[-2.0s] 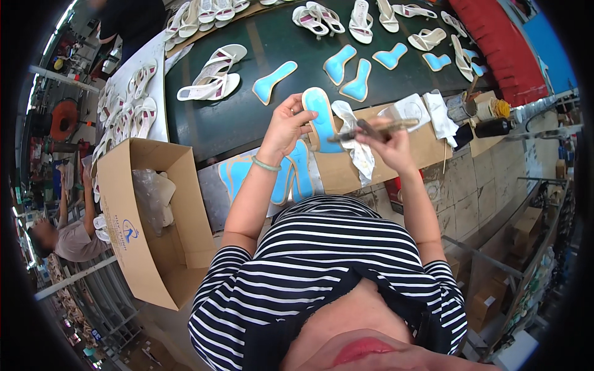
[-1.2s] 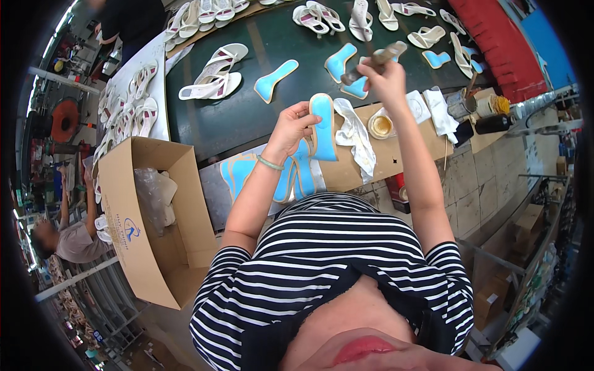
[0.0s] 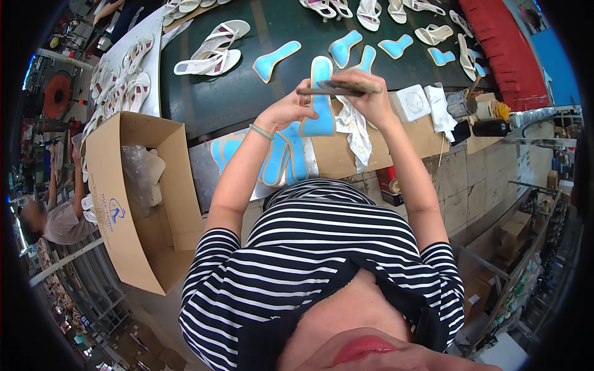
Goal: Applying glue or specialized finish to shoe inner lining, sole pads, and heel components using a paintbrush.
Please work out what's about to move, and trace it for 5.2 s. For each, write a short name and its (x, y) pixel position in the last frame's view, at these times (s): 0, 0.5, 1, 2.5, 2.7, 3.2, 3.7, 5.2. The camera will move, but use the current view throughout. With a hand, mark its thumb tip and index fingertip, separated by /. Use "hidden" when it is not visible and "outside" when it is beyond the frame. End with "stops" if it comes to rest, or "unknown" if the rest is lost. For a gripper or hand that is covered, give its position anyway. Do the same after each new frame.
blue insole with tan edge: (320, 98) (324, 99) (309, 93) (297, 78) stops
short wooden glue brush: (355, 86) (383, 117) (399, 131) (414, 94) stops
long dark-handled paintbrush: (329, 92) (359, 113) (385, 134) hidden (474, 123) (426, 112) (414, 140) (416, 136)
white sandal with speckled footbed: (221, 40) (221, 40) (221, 40) (224, 35) (226, 33) (180, 26) (223, 94) (283, 86)
left hand: (318, 114)/(322, 85) (319, 109)/(325, 81) (307, 103)/(313, 80) (208, 51)/(203, 44) (216, 44)/(214, 42) (197, 35)/(196, 32) (227, 93)/(241, 88) (233, 90)/(257, 81)
right hand: (342, 92)/(337, 81) (366, 125)/(366, 115) (380, 140)/(385, 125) (449, 97)/(449, 95) (474, 102)/(457, 94) (414, 96)/(403, 100) (396, 128)/(393, 124) (402, 122)/(398, 122)

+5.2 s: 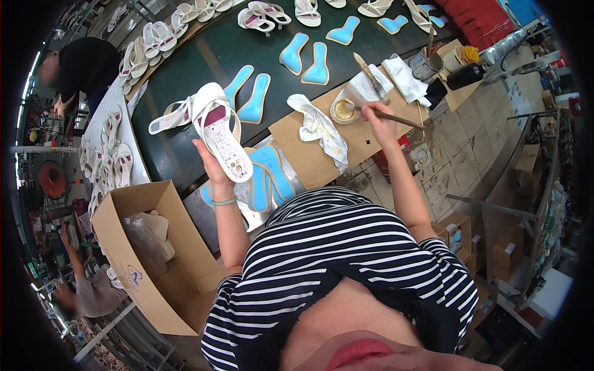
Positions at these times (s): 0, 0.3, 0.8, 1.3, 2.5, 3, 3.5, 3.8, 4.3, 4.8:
long dark-handled paintbrush: (385, 116) (401, 120) (349, 116) (299, 125) (288, 130) (290, 127) (278, 133) (268, 139) (255, 140) (259, 158)
white sandal with speckled footbed: (221, 132) (228, 126) (243, 112) (239, 112) (239, 108) (236, 108) (234, 105) (228, 106) (216, 103) (211, 102)
left hand: (194, 142)/(213, 124) (199, 135)/(220, 116) (207, 117)/(238, 97) (203, 118)/(231, 92) (204, 116)/(234, 88) (200, 118)/(229, 89) (200, 122)/(223, 93) (199, 128)/(221, 92) (202, 130)/(217, 101) (207, 131)/(219, 107)
right hand: (365, 108)/(363, 109) (377, 114)/(373, 116) (319, 110)/(310, 102) (266, 115)/(258, 106) (259, 110)/(250, 100) (263, 106)/(256, 98) (254, 108)/(249, 97) (245, 111)/(241, 96) (236, 111)/(232, 97) (234, 121)/(231, 108)

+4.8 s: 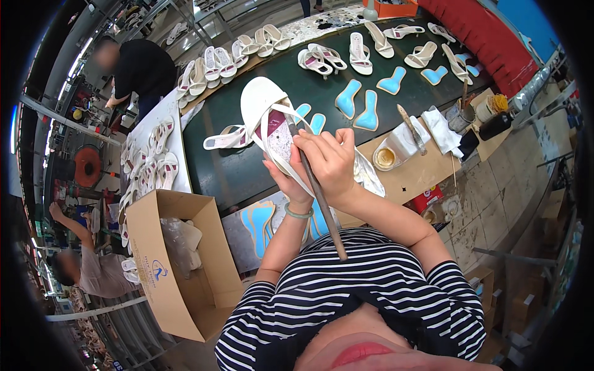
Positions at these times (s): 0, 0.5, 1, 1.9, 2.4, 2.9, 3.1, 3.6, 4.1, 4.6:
long dark-handled paintbrush: (316, 185) (309, 198) (351, 181) (328, 159) (327, 149) (327, 153) (330, 154) (338, 147) (349, 151) (369, 154)
white sandal with speckled footbed: (275, 133) (269, 132) (280, 136) (286, 137) (286, 139) (287, 141) (290, 141) stops
left hand: (267, 157)/(282, 138) (263, 168)/(272, 142) (261, 156)/(271, 132) (258, 144)/(285, 120) (259, 145)/(286, 120) (258, 146)/(289, 123) (259, 146)/(289, 123) (259, 148)/(285, 124) (255, 154)/(279, 126) (258, 157)/(277, 125)
right hand: (299, 151)/(299, 140) (295, 166)/(294, 155) (309, 161)/(309, 157) (303, 133)/(301, 125) (302, 135)/(301, 129) (297, 139)/(295, 132) (297, 140)/(295, 133) (302, 139)/(299, 134) (305, 146)/(307, 144) (320, 158)/(325, 157)

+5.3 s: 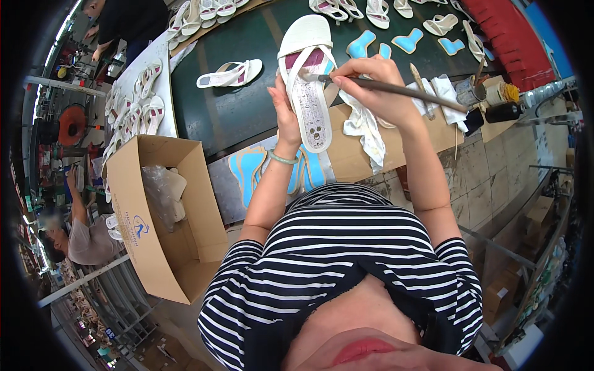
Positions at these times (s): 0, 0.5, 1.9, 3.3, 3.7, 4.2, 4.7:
long dark-handled paintbrush: (385, 87) (444, 93) (426, 122) (402, 105) (395, 118) (387, 123) (366, 87)
white sandal with speckled footbed: (308, 83) (283, 86) (306, 87) (328, 91) (324, 89) (324, 90) (315, 112)
left hand: (266, 87)/(295, 64) (252, 85)/(275, 70) (259, 85)/(290, 66) (267, 78)/(315, 61) (263, 76)/(311, 60) (267, 72)/(316, 63) (277, 71)/(332, 77)
right hand: (339, 80)/(340, 80) (409, 95)/(408, 97) (438, 113)/(426, 112) (382, 99)/(373, 96) (372, 117)/(365, 115) (357, 133)/(354, 128) (334, 128)/(327, 126)

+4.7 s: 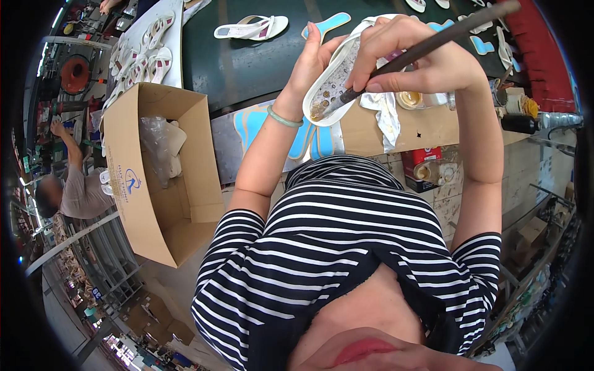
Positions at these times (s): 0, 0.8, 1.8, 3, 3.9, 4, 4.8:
long dark-handled paintbrush: (413, 54) (367, 45) (408, 40) (449, 51) (471, 69) (466, 72) (469, 95)
white sandal with speckled footbed: (342, 74) (361, 91) (358, 92) (353, 88) (313, 43) (311, 30) outside
left hand: (307, 23)/(365, 42) (322, 27)/(374, 54) (322, 32)/(371, 63) (318, 35)/(367, 64) (286, 38)/(319, 40) (287, 22)/(311, 23) (236, 39)/(235, 27)
right hand: (371, 90)/(362, 86) (366, 79)/(349, 87) (395, 66)/(379, 65) (421, 77)/(414, 70) (484, 61)/(474, 66) (472, 57)/(464, 68) (457, 88)/(452, 87)

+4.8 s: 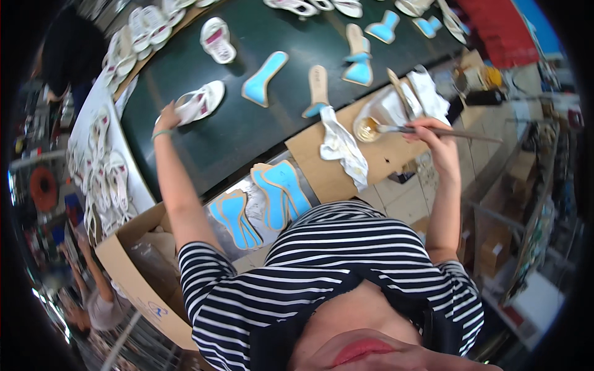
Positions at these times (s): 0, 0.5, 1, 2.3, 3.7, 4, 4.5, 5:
long dark-handled paintbrush: (434, 132) (406, 147) (418, 151) (363, 203) (340, 215) (347, 220) (350, 207) (345, 196)
white sandal with gray heel patch: (193, 105) (186, 143) (192, 154) (316, 207) (292, 186) (281, 182) (281, 186) (287, 199)
left hand: (180, 114)/(175, 99) (193, 147)/(193, 134) (164, 165)/(189, 130) (265, 182)/(295, 122) (258, 201)/(268, 129) (252, 198)/(266, 129) (252, 179)/(274, 123) (250, 188)/(280, 125)
right hand: (420, 128)/(414, 126) (386, 140)/(385, 134) (407, 148)/(399, 142) (331, 172)/(327, 168) (320, 172)/(321, 169) (321, 180)/(322, 176) (317, 164)/(316, 160) (303, 166)/(300, 160)

